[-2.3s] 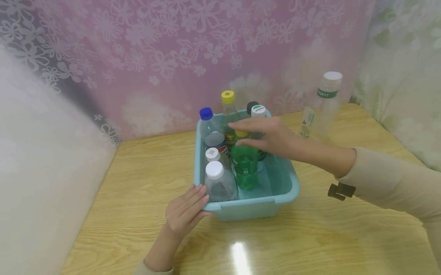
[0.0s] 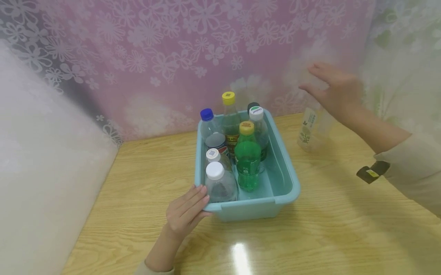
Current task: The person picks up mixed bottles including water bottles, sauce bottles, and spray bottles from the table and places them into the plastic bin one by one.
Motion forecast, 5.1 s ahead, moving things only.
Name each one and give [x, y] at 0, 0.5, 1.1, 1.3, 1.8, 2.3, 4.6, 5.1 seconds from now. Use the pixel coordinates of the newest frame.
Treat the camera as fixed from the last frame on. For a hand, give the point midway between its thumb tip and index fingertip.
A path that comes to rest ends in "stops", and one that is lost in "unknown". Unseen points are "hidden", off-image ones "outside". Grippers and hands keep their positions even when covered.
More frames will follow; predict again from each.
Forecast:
right hand: [307, 78] [322, 80] [325, 78] [325, 78] [328, 78] [337, 76] unknown

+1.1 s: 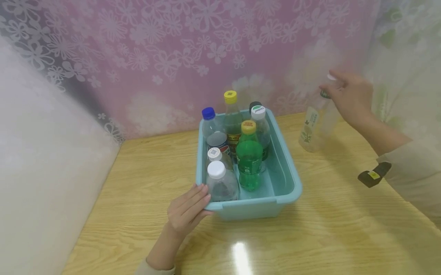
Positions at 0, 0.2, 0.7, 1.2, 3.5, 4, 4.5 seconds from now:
right hand: [328, 77] [329, 78] [332, 77] [341, 75] unknown

